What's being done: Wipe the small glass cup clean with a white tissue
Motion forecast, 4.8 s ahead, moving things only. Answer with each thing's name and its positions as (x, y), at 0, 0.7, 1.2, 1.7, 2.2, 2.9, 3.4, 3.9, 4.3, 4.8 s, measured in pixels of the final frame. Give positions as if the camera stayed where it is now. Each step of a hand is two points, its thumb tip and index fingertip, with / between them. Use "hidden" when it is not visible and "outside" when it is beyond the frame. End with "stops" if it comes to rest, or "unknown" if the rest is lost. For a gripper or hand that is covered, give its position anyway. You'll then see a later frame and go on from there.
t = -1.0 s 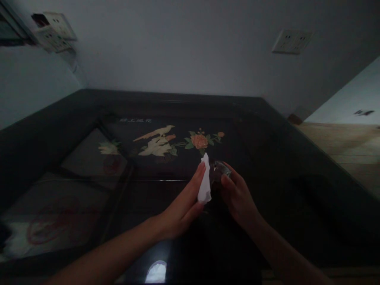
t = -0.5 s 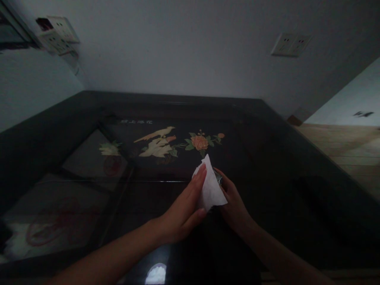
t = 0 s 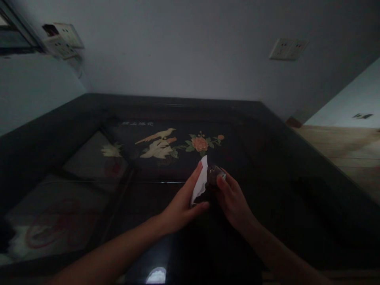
small glass cup: (215, 177) (219, 170) (240, 161) (247, 156) (245, 158) stops
white tissue: (201, 180) (190, 173) (195, 179) (204, 190) (206, 194) (205, 192) (200, 181) (204, 179) (235, 194) (252, 195)
left hand: (209, 205)/(202, 166) (182, 167)/(190, 166) (191, 174)/(193, 173) (200, 183)/(200, 181) (201, 184)/(200, 178) (197, 184)/(197, 170) (190, 175)/(191, 166) (197, 180)/(190, 160) (206, 197)/(217, 186) (244, 205)/(241, 183)
right hand: (216, 176)/(211, 168) (230, 163)/(221, 163) (243, 155)/(243, 143) (238, 163)/(249, 145) (237, 163)/(246, 146) (235, 164)/(242, 147) (227, 171)/(224, 164) (219, 192)/(210, 166) (250, 198)/(237, 178) (265, 189)/(255, 176)

